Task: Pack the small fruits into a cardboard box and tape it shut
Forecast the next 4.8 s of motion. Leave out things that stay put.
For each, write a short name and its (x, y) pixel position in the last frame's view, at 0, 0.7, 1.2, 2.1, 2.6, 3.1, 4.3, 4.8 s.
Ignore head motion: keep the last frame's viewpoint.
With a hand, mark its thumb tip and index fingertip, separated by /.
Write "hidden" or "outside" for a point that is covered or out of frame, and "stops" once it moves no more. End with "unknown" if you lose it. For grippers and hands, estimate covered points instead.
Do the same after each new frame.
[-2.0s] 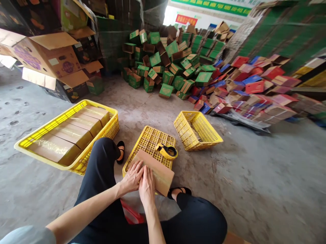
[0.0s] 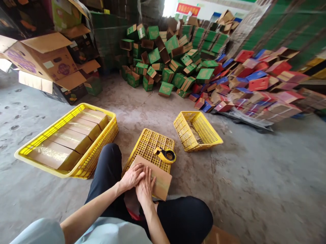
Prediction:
left hand: (144, 174)/(147, 170) (146, 194)/(148, 181) (144, 186)/(144, 173) (138, 183)/(139, 170) (141, 177)/(143, 167) (143, 179)/(141, 164) (151, 204)/(154, 187) (142, 182)/(140, 167)
right hand: (140, 179)/(142, 169) (145, 195)/(151, 185) (150, 180)/(147, 169) (143, 176)/(143, 167) (161, 179)/(167, 173) (152, 194)/(164, 187) (138, 195)/(142, 182) (150, 188)/(157, 180)

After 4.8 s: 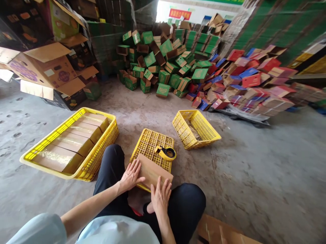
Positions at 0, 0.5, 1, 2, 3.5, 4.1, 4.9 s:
taped brown cardboard box: (152, 173) (153, 174) (151, 175) (153, 177) (162, 178) (163, 173) (158, 171)
left hand: (145, 179)/(142, 165) (145, 173)/(145, 162) (139, 185)/(140, 172) (142, 172)/(141, 161) (162, 190)/(166, 176) (158, 184)/(155, 159) (155, 182)/(160, 169)
right hand: (152, 185)/(159, 177) (157, 181)/(164, 174) (151, 195)/(156, 185) (155, 195)/(158, 188) (168, 189)/(174, 180) (166, 186)/(175, 176) (160, 173)/(164, 163)

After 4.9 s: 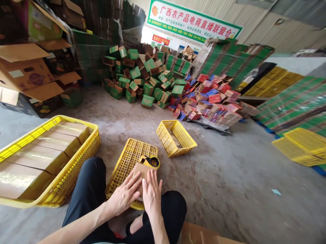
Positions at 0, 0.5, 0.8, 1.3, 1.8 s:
left hand: (138, 193)/(143, 178) (139, 180)/(142, 167) (138, 180)/(140, 166) (134, 186)/(137, 171) (138, 195)/(141, 177)
right hand: (143, 182)/(147, 171) (142, 193)/(146, 179) (144, 187)/(152, 175) (144, 179)/(149, 168) (132, 201)/(139, 187)

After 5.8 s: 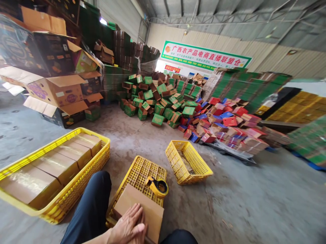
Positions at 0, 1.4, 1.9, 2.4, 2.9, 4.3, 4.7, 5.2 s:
left hand: (141, 228)/(143, 209) (132, 227)/(135, 208) (135, 235)/(138, 212) (135, 213)/(135, 198) (130, 207)/(130, 193) (120, 208)/(124, 193) (125, 208)/(127, 195) (131, 237)/(137, 217)
right hand: (128, 218)/(129, 208) (133, 229)/(141, 220) (126, 232)/(131, 219) (137, 220)/(144, 212) (147, 220)/(154, 211) (125, 205)/(127, 193) (138, 212)/(145, 203) (142, 233)/(155, 222)

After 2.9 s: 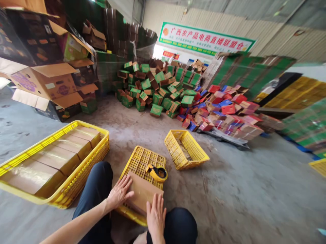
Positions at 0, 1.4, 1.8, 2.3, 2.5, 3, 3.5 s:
left hand: (133, 192)/(133, 180) (124, 193)/(127, 181) (129, 193)/(130, 182) (135, 217)/(140, 200) (127, 202)/(128, 187) (121, 189)/(124, 182) (125, 186)/(124, 180)
right hand: (149, 202)/(155, 195) (128, 191)/(129, 180) (140, 196)/(146, 188) (144, 213)/(156, 204) (141, 214)/(153, 204) (119, 196)/(123, 183) (141, 203)/(148, 194)

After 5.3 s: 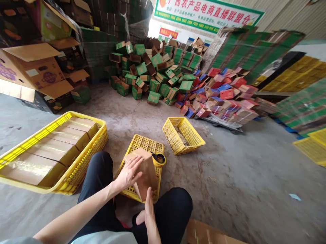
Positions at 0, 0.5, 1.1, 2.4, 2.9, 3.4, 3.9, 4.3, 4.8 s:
taped brown cardboard box: (143, 173) (149, 179) (145, 189) (145, 189) (141, 188) (145, 189) (143, 181) (142, 176) (146, 176)
left hand: (141, 172)/(144, 159) (146, 186)/(151, 173) (145, 186)/(149, 178) (146, 165)/(145, 174) (144, 163)/(144, 172) (142, 172)/(141, 165) (146, 169)/(142, 163) (143, 156)/(143, 161) (145, 158)/(150, 158)
right hand: (146, 189)/(149, 181) (154, 191)/(157, 177) (148, 186)/(149, 174) (141, 203)/(142, 185) (141, 189)/(142, 175) (149, 194)/(158, 181) (149, 181)/(158, 171) (147, 166)/(149, 158) (146, 190)/(147, 178)

